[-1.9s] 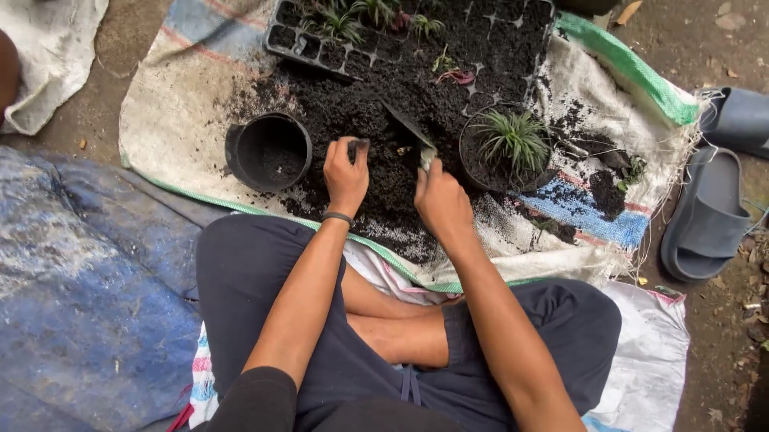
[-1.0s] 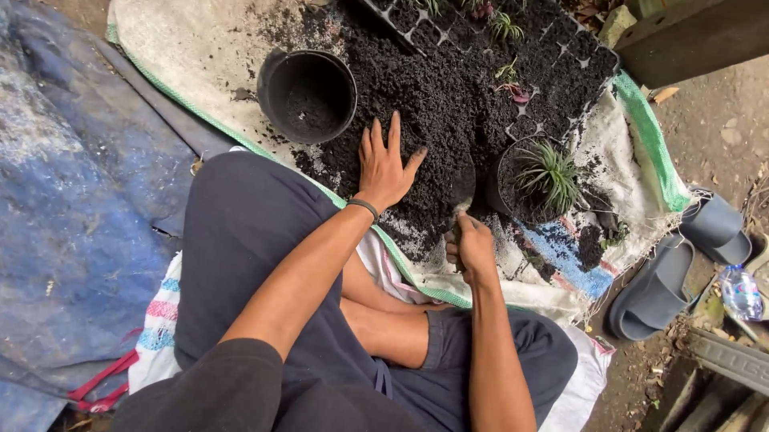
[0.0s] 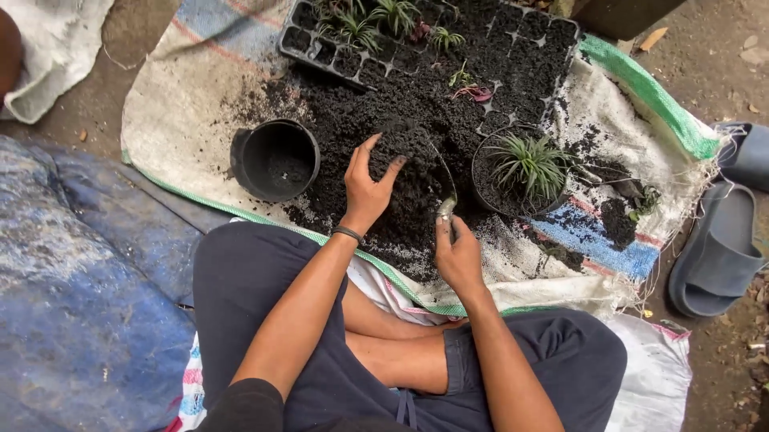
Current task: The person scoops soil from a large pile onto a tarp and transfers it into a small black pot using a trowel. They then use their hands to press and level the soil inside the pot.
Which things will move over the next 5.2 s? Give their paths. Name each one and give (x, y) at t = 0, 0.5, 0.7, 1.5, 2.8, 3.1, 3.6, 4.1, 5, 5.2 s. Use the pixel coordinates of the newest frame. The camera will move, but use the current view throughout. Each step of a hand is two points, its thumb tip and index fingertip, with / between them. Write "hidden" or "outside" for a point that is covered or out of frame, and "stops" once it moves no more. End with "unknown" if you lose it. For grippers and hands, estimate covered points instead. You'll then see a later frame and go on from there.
metal garden trowel: (448, 186) (475, 180) (436, 214) (434, 251) (422, 222) (415, 183) (443, 237) (437, 199) (435, 184) (438, 179)
left hand: (400, 156)/(379, 130) (380, 190)/(384, 136) (365, 188)/(366, 152) (377, 139)/(372, 129) (375, 137)/(373, 117) (379, 143)/(375, 123) (381, 147)/(377, 126) (371, 144)/(365, 125) (364, 148)/(359, 119) (365, 154)/(348, 122)
right hand: (441, 221)/(436, 226) (476, 219)/(480, 218) (455, 250)/(459, 242) (453, 277)/(465, 268) (439, 245)/(450, 246) (428, 206)/(434, 215) (467, 263)/(476, 262) (462, 220)/(456, 245) (447, 217)/(442, 230) (449, 209)/(443, 229)

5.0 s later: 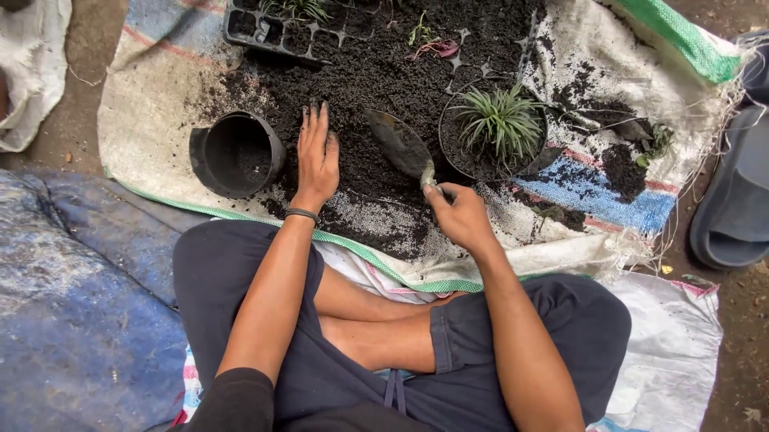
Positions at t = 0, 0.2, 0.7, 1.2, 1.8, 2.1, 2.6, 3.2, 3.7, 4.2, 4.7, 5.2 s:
metal garden trowel: (413, 160) (417, 154) (385, 173) (383, 169) (354, 250) (379, 229) (366, 170) (270, 83) (359, 126) (444, 183) (441, 182) (444, 175)
small black plastic pot: (239, 155) (239, 155) (239, 155) (239, 155) (239, 155) (239, 155) (239, 155) (247, 132) (328, 180) (377, 207) (391, 195) (391, 201)
left hand: (333, 133)/(326, 103) (336, 138)/(316, 108) (348, 188)/(325, 163) (341, 192)/(336, 184) (323, 179)/(317, 167) (341, 182)/(340, 163) (315, 150)/(307, 132) (217, 132)/(218, 127) (289, 177)/(294, 164) (343, 183)/(334, 169) (362, 190)/(345, 172) (354, 208)/(348, 185)
right hand: (429, 192)/(427, 206) (433, 184)/(429, 205) (406, 194)/(403, 209) (403, 198)/(412, 198) (371, 276)/(380, 269) (389, 261)/(406, 257) (368, 209)/(379, 228) (280, 132)/(290, 129) (358, 181)/(372, 180) (436, 214)/(440, 220) (440, 207)/(448, 202) (447, 195)/(453, 195)

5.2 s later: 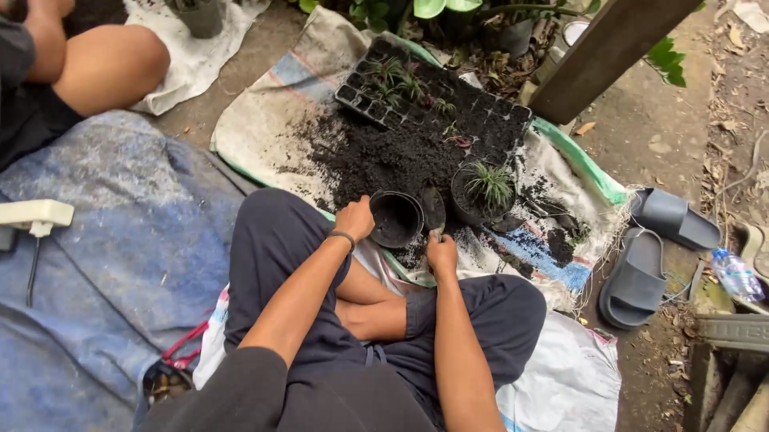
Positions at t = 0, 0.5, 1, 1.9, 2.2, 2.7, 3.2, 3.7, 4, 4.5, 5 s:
metal garden trowel: (434, 217) (439, 225) (454, 238) (438, 227) (436, 224) (435, 218) (417, 199) (436, 199) (441, 194) (427, 204) (442, 201)
left hand: (365, 216)/(363, 201) (367, 208)/(367, 200) (355, 205)/(359, 195) (366, 216)/(369, 199) (367, 211)/(367, 195) (367, 207)/(372, 194) (370, 200)/(377, 191) stops
right hand: (434, 231)/(436, 237) (444, 238)/(446, 246) (449, 260)/(460, 265) (439, 233)/(445, 241) (443, 234)/(441, 245) (440, 233)/(451, 239) (430, 226)/(440, 216) (443, 223)/(456, 222) (438, 210)/(442, 211) (437, 211)/(440, 218) (449, 218)/(460, 216)

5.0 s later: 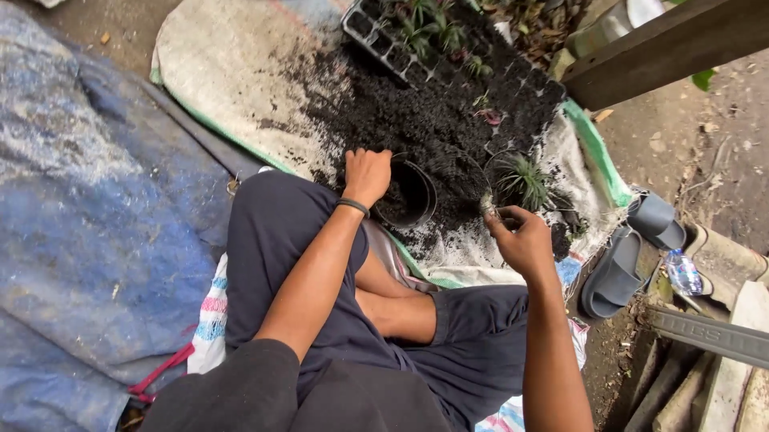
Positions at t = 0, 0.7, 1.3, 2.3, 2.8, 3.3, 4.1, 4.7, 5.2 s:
metal garden trowel: (478, 194) (437, 185) (441, 120) (432, 171) (468, 193) (408, 216) (437, 163) (435, 181) (433, 200)
small black plastic pot: (402, 193) (400, 194) (396, 198) (394, 207) stops
left hand: (379, 161)/(387, 155) (376, 166)/(386, 159) (388, 172)/(384, 165) (405, 157)/(400, 145) (399, 143)/(393, 135) (400, 140)/(393, 131) (407, 147)/(394, 132) (408, 133)/(401, 123) (395, 158)/(387, 145)
right hand: (486, 219)/(494, 215) (466, 213)/(462, 206) (456, 140)/(456, 150) (449, 181)/(445, 191) (484, 220)/(489, 218) (432, 238)/(437, 230) (455, 180)/(454, 189) (457, 192)/(460, 202) (451, 232)/(461, 225)

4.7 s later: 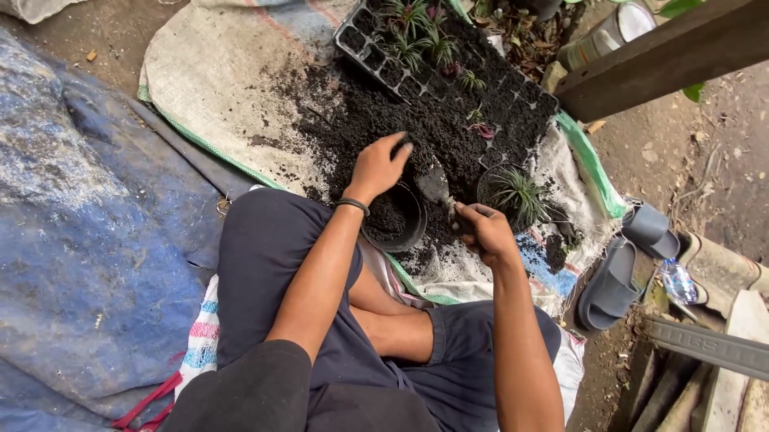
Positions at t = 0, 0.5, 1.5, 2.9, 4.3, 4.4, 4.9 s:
metal garden trowel: (437, 192) (435, 211) (408, 239) (465, 199) (466, 211) (475, 221) (419, 237)
left hand: (410, 145)/(403, 134) (397, 169)/(389, 156) (398, 180)/(387, 165) (405, 160)/(388, 153) (405, 167)/(401, 154) (402, 167)/(400, 154) (385, 205)/(386, 195)
right hand: (459, 204)/(462, 214) (453, 244)/(464, 237) (430, 266)/(432, 255) (459, 228)/(476, 227) (483, 235)/(492, 231) (494, 246)/(501, 238) (444, 253)/(446, 247)

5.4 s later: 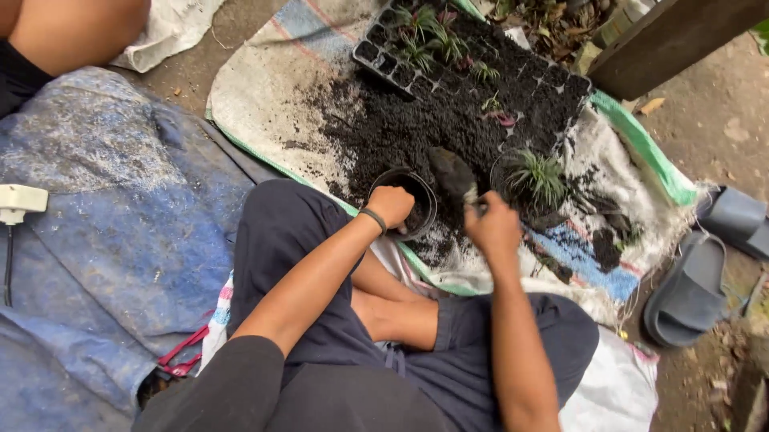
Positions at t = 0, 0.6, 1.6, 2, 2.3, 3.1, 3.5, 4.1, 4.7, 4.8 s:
metal garden trowel: (460, 184) (465, 186) (479, 200) (469, 194) (475, 192) (483, 199) (471, 209) (445, 179) (459, 182) (460, 178)
left hand: (400, 220)/(396, 214) (409, 225)/(403, 206) (422, 152)/(423, 139) (431, 168)/(429, 155) (437, 167)/(436, 149) (427, 232)/(406, 206) (412, 153)/(407, 148) (433, 142)/(421, 146) (402, 181)/(402, 173) (393, 179)/(397, 176)
right hand: (469, 210)/(479, 206) (474, 212)/(480, 211) (484, 221)/(487, 217) (473, 211)/(474, 212) (481, 211)/(482, 209) (508, 230)/(512, 219) (485, 232)/(491, 230) (462, 195)/(465, 195) (474, 207)/(483, 197) (475, 206)/(483, 197)

